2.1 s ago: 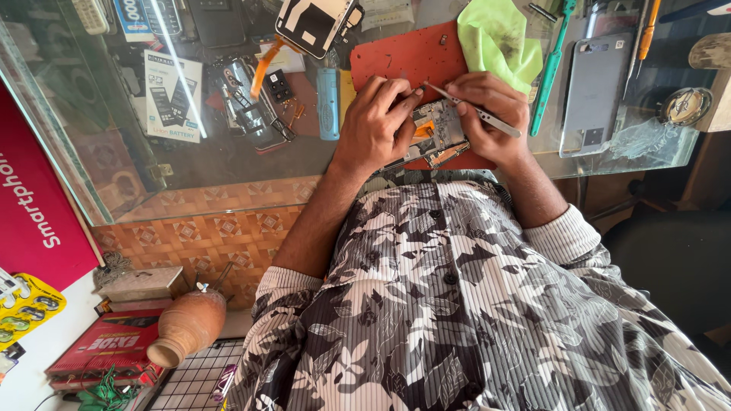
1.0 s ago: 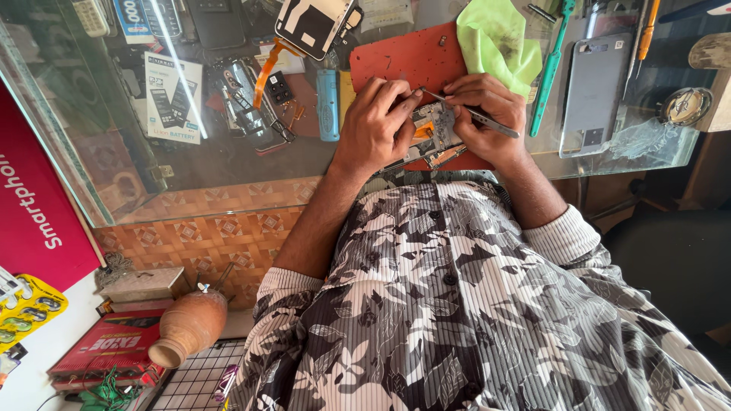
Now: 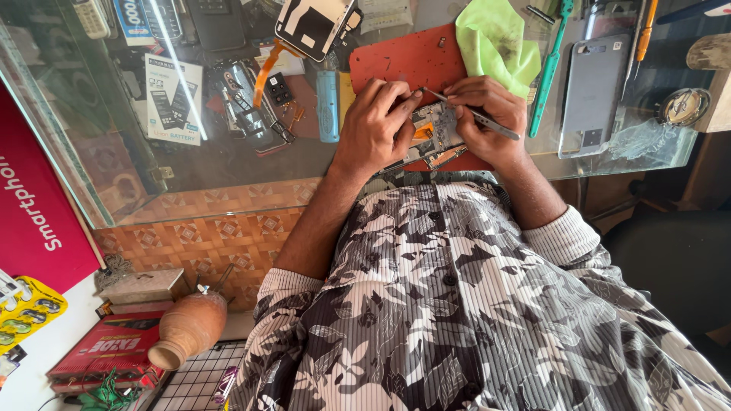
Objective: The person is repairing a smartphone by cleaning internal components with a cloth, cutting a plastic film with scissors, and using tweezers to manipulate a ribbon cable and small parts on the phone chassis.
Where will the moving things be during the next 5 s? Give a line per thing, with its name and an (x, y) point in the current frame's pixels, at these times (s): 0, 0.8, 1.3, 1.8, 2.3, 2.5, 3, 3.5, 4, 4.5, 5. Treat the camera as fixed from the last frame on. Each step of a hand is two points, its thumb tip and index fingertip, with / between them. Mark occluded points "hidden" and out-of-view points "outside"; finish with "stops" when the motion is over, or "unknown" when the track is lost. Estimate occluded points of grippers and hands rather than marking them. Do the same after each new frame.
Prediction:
metal tweezers: (473, 114) (523, 99) (510, 129) (509, 126) (509, 125) (507, 126) (503, 129) (510, 129) (562, 147) (565, 151) (511, 127)
left hand: (406, 115)/(416, 94) (426, 98)/(427, 87) (460, 132)/(441, 97) (457, 160)/(444, 103) (459, 157)/(445, 103) stops
right hand: (458, 105)/(454, 101) (517, 85)/(507, 79) (492, 118)/(492, 112) (491, 111)/(488, 112) (494, 112)/(491, 110) (490, 111)/(487, 110) (486, 123)/(485, 116) (492, 121)/(490, 117) (572, 148)/(551, 145) (576, 151)/(556, 149) (498, 118)/(495, 110)

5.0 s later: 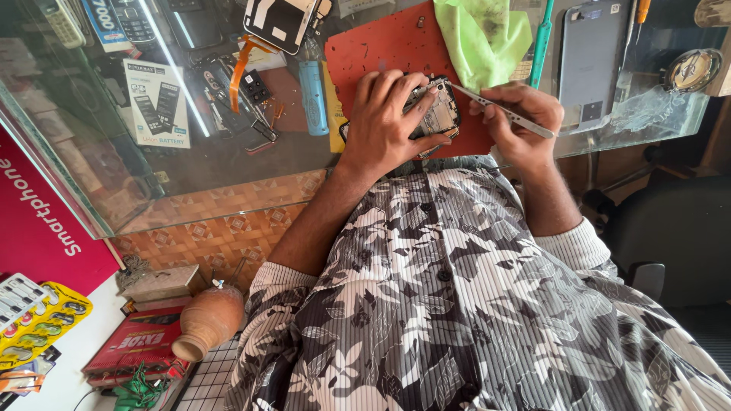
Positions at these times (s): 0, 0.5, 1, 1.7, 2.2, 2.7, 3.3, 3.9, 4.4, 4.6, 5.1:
metal tweezers: (503, 111) (492, 119) (493, 119) (496, 113) (495, 111) (495, 111) (493, 108) (486, 109) (494, 110) (497, 111) (504, 110)
left hand: (452, 145)/(429, 92) (450, 145)/(429, 91) (450, 145)/(429, 91) (448, 143)/(427, 91) (449, 145)/(428, 92) (449, 145)/(429, 93) (446, 144)/(427, 95) (440, 146)/(422, 99) (457, 140)/(442, 97) (461, 141)/(445, 97) (459, 142)/(450, 97)
right hand: (489, 102)/(485, 94) (477, 114)/(472, 102) (478, 118)/(467, 108) (484, 112)/(474, 103) (482, 109)/(478, 100) (481, 107)/(484, 101) (477, 104)/(477, 102) (472, 106)/(472, 102) (478, 112)/(481, 103) (480, 111)/(484, 103) (487, 111)/(489, 104)

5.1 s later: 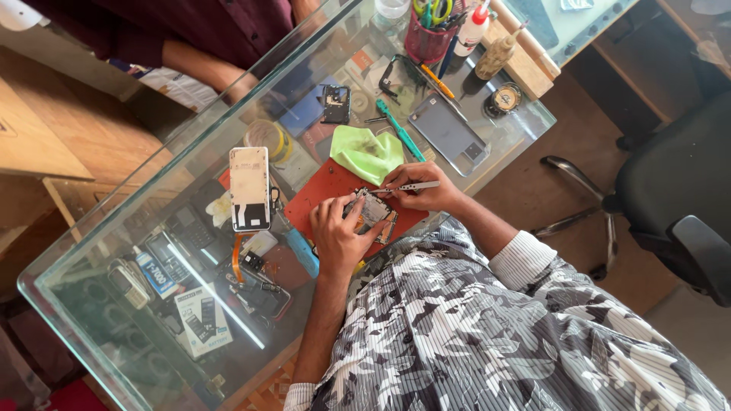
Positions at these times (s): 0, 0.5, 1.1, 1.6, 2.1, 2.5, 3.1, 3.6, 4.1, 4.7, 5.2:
left hand: (386, 222)/(361, 200) (389, 221)/(362, 201) (390, 222)/(365, 202) (388, 223)/(363, 203) (388, 223)/(364, 202) (389, 223)/(364, 202) (388, 222)/(362, 201) (399, 330)/(439, 271) outside outside outside

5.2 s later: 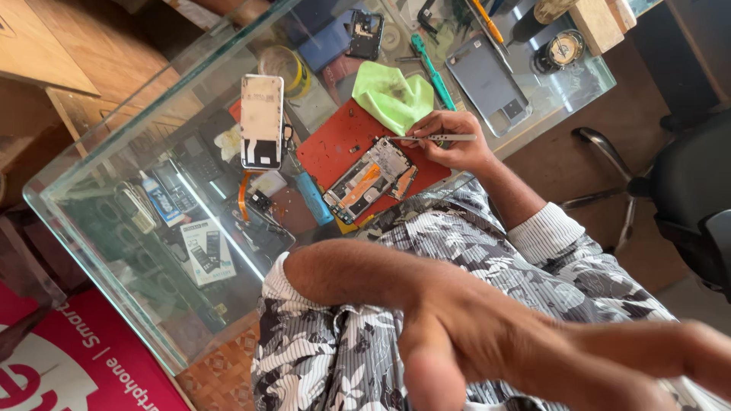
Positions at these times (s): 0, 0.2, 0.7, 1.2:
left hand: (422, 365)/outside (436, 377)/outside outside (531, 348)/(608, 300)

